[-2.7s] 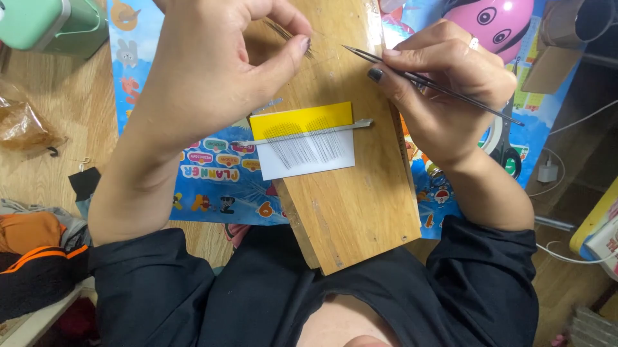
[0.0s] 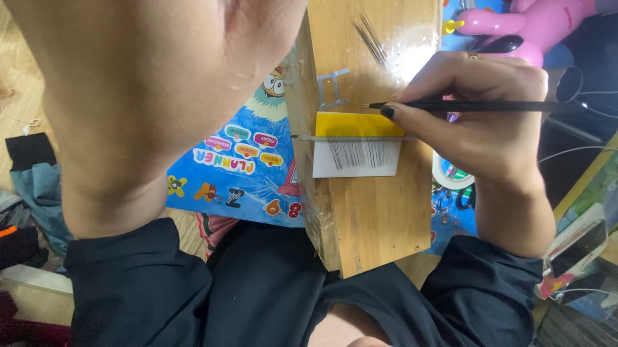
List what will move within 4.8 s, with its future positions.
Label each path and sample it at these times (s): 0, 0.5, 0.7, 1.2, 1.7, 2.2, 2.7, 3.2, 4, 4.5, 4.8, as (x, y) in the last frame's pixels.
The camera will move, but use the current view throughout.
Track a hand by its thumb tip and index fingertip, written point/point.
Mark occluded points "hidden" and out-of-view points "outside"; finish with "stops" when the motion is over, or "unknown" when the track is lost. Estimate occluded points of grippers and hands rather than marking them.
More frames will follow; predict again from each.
black tweezers: (464, 106) (521, 146) (507, 162) (488, 181) (479, 188) (480, 187) (480, 185) (489, 179) (526, 120) (508, 102) (509, 96)
right hand: (391, 94)/(405, 105) (435, 136)/(457, 128) (448, 154)/(458, 155) (432, 166)/(440, 162) (419, 176)/(431, 169) (417, 175)/(428, 166) (417, 174)/(425, 164) (427, 173)/(438, 163) (489, 90)/(485, 99) (473, 76)/(469, 87) (473, 71)/(472, 86)

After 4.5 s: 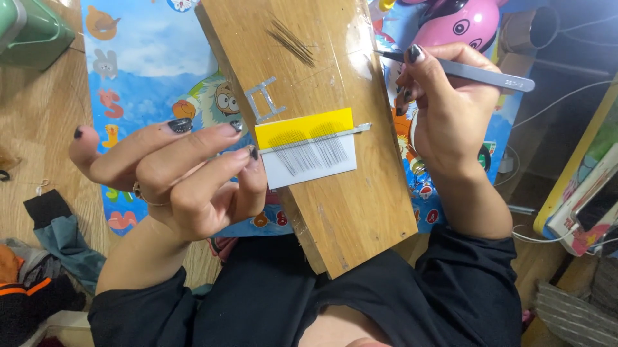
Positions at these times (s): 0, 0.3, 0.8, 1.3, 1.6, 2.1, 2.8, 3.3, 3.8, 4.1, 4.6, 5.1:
black tweezers: (458, 70) (455, 65) (471, 65) (418, 95) (408, 103) (434, 95) (413, 70) (411, 77) (416, 83) (391, 103) (385, 95) (386, 95)
left hand: (246, 169)/(235, 158) (249, 166)/(240, 160) (246, 175)/(240, 162) (206, 156)/(189, 152) (211, 157)/(193, 156) (231, 162)/(217, 154) (238, 170)/(239, 161) (238, 173)/(235, 161) (226, 173)/(229, 160) (172, 134)/(186, 135) (157, 108)/(101, 89) (175, 123)/(114, 99)
right hand: (415, 53)/(416, 64) (412, 48)/(417, 63) (416, 43)/(430, 51) (375, 69)/(387, 68) (375, 72)/(385, 71) (372, 83)/(388, 76) (351, 92)/(364, 67) (352, 98)/(366, 76) (360, 98)/(374, 80) (314, 119)/(331, 108) (311, 107)/(326, 100) (313, 114)/(329, 108)

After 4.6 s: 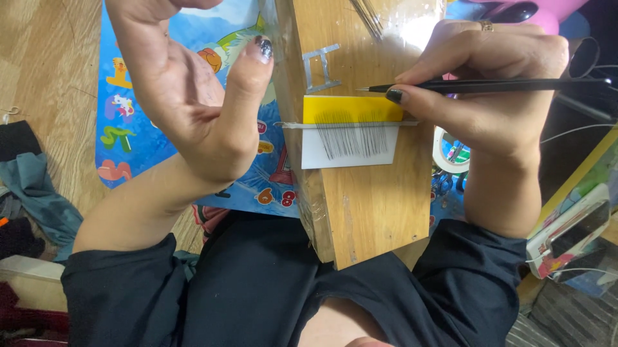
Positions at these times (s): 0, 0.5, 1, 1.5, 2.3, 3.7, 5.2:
black tweezers: (483, 86) (485, 86) (500, 181) (482, 178) (489, 179) (502, 181) (487, 99)
left hand: (252, 41)/outside (270, 63)/(221, 13) (375, 162)/(362, 141) (380, 142)/(361, 126) (391, 133)/(372, 140) (376, 157)/(378, 126) (349, 130)/(352, 113)
right hand: (390, 82)/(409, 78) (394, 91)/(410, 88) (445, 159)/(453, 161) (422, 165)/(431, 158) (427, 166)/(434, 158) (449, 167)/(461, 158) (424, 72)/(438, 73)

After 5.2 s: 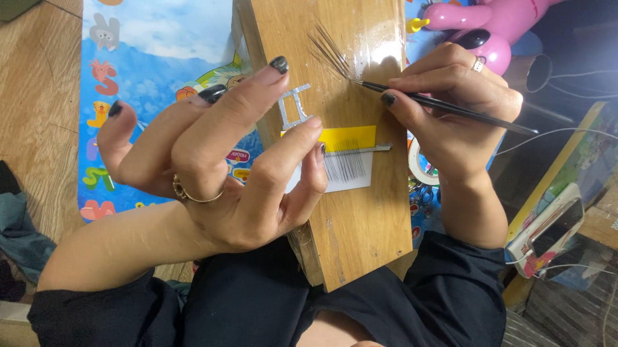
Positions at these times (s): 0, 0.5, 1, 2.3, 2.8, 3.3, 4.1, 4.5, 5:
black tweezers: (446, 107) (460, 110) (438, 111) (448, 115) (448, 121) (442, 130) (439, 132) (444, 131) (445, 118)
left hand: (306, 148)/(311, 130) (349, 145)/(342, 82) (380, 171)/(323, 65) (294, 80)/(278, 61) (336, 145)/(325, 89) (347, 168)/(331, 92) (360, 195)/(329, 79) (355, 194)/(348, 63) (197, 61)/(223, 61)
right hand: (385, 84)/(398, 84) (398, 84)/(412, 89) (379, 87)/(394, 90) (383, 89)/(402, 93) (381, 107)/(398, 98) (376, 114)/(392, 108) (377, 116)/(394, 106) (384, 111)/(403, 106) (371, 99)/(389, 98)

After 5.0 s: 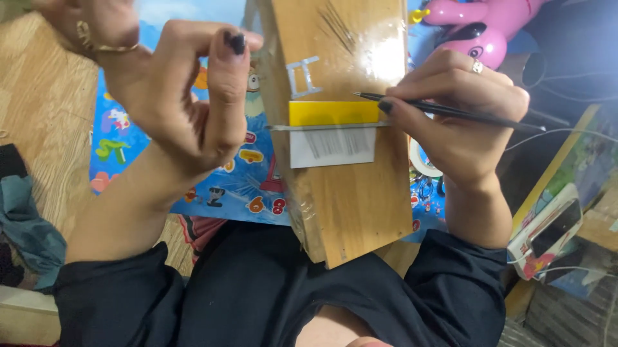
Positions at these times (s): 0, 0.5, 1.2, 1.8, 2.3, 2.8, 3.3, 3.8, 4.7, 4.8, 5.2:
black tweezers: (448, 111) (439, 110) (435, 112) (440, 82) (483, 118) (492, 171) (474, 185) (437, 210) (454, 241) (462, 243) (481, 252)
left hand: (230, 41)/(249, 48) (242, 76)/(272, 56) (244, 82)/(273, 61) (250, 61)/(257, 49) (290, 123)/(276, 90) (406, 119)/(407, 85) (427, 100)/(443, 76) (410, 116)/(438, 84) (414, 153)/(436, 142) (414, 154)/(435, 146) (412, 160)/(440, 154)
right hand: (379, 93)/(396, 92) (362, 92)/(373, 90) (360, 97)/(371, 95) (366, 81)/(378, 88) (417, 108)/(424, 107) (436, 136)/(448, 129) (447, 159)/(491, 173) (403, 159)/(448, 168) (422, 197)/(453, 210) (420, 191)/(453, 203) (435, 192)/(462, 203)

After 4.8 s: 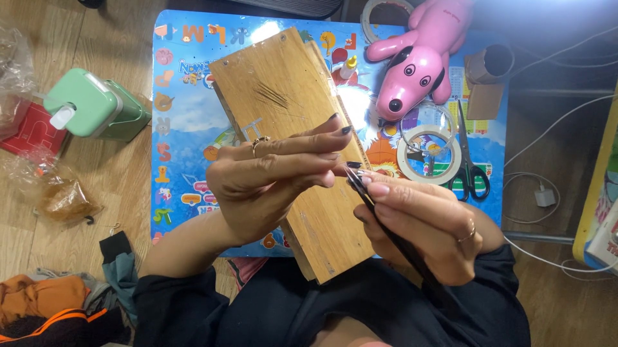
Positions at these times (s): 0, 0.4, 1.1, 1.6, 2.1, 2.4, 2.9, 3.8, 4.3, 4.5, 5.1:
black tweezers: (400, 241) (413, 245) (421, 257) (419, 256) (420, 258) (421, 259) (422, 260) (422, 264) stops
left hand: (324, 179)/(332, 171) (325, 184)/(336, 175) (328, 188)/(340, 179) (328, 190)/(341, 178) (329, 191)/(340, 181) (330, 194)/(341, 181) (330, 197)/(340, 183) stops
right hand: (357, 206)/(380, 209) (363, 204)/(384, 207) (362, 212)/(388, 217) (366, 212)/(387, 219) (368, 214)/(388, 220) (369, 217)/(390, 223) (372, 219)/(389, 225) (367, 220)/(387, 228) (369, 220)/(387, 228) (369, 218)/(387, 229) (371, 224)/(402, 231)

